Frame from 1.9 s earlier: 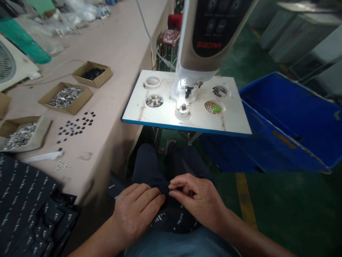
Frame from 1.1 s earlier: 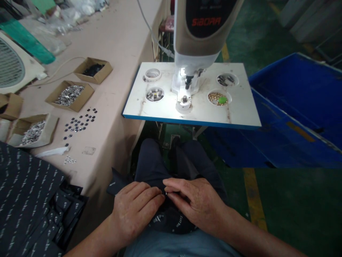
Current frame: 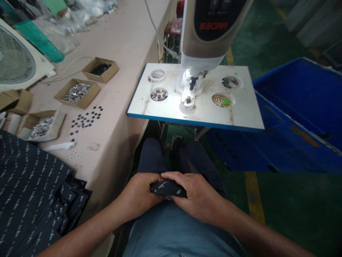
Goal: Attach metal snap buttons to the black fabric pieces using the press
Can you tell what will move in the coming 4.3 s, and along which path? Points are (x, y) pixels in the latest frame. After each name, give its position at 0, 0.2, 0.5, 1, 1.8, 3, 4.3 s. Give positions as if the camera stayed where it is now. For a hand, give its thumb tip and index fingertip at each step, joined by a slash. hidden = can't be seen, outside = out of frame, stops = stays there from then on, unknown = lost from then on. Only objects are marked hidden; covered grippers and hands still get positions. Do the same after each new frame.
black fabric piece with white lettering: (167, 191) (165, 191) (164, 193) (163, 196) (164, 201) (164, 197) (163, 197)
left hand: (166, 195)/(163, 194) (167, 199)/(166, 193) (165, 196)/(165, 192) (165, 198)/(167, 196) (166, 203)/(166, 201) (165, 195)/(162, 197) (171, 199)/(169, 196)
right hand: (173, 194)/(160, 177) (174, 192)/(161, 175) (175, 191)/(163, 172) (175, 191)/(163, 173) (177, 197)/(162, 179) (174, 190)/(164, 170) (175, 194)/(162, 179)

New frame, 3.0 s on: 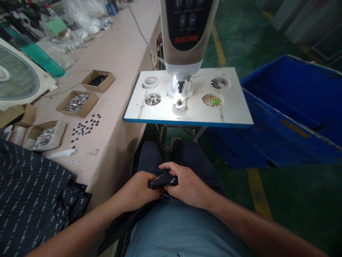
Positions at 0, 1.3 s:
right hand: (169, 187)/(159, 169) (169, 190)/(157, 177)

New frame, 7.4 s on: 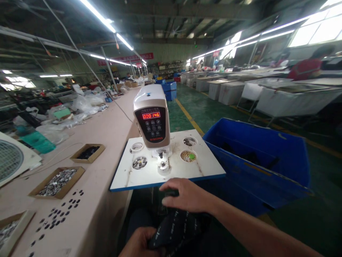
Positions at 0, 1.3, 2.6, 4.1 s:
black fabric piece with white lettering: (175, 227) (158, 230) (162, 188) (163, 189)
right hand: (163, 197)/(159, 189) (167, 198)/(167, 202) (163, 158)/(164, 161) (165, 157)/(165, 158)

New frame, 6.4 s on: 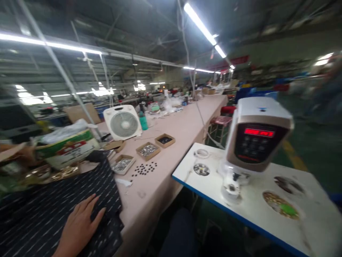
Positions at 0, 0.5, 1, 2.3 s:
black fabric piece with white lettering: (61, 208) (34, 241) (59, 236) outside
left hand: (100, 212)/(100, 201) (78, 214)/(79, 217) (120, 230)/(122, 232) (191, 228)/(199, 227)

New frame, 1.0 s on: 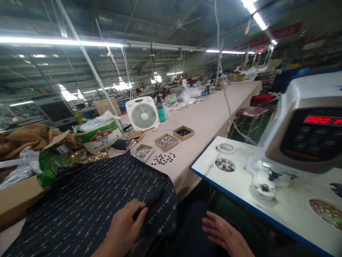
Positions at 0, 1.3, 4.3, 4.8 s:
black fabric piece with white lettering: (102, 203) outside hidden (206, 221)
left hand: (145, 209)/(146, 211) (217, 222)/(225, 223) unknown
right hand: (218, 218)/(206, 212) (230, 242)/(221, 216) (171, 161)/(171, 163) (192, 187)/(194, 185)

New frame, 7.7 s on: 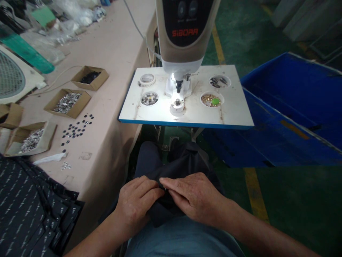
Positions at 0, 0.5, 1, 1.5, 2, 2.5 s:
black fabric piece with white lettering: (168, 198) (164, 194) (157, 193) (144, 209) (144, 209) (150, 196)
left hand: (155, 194)/(163, 194) (158, 191)/(157, 192) (163, 191)/(161, 187) (161, 192)/(155, 193) (161, 196)/(151, 197) (159, 191)/(156, 192)
right hand: (171, 191)/(158, 182) (164, 213)/(157, 178) (171, 188)/(158, 172) (169, 189)/(156, 175) (167, 191)/(155, 174) (168, 183)/(161, 172)

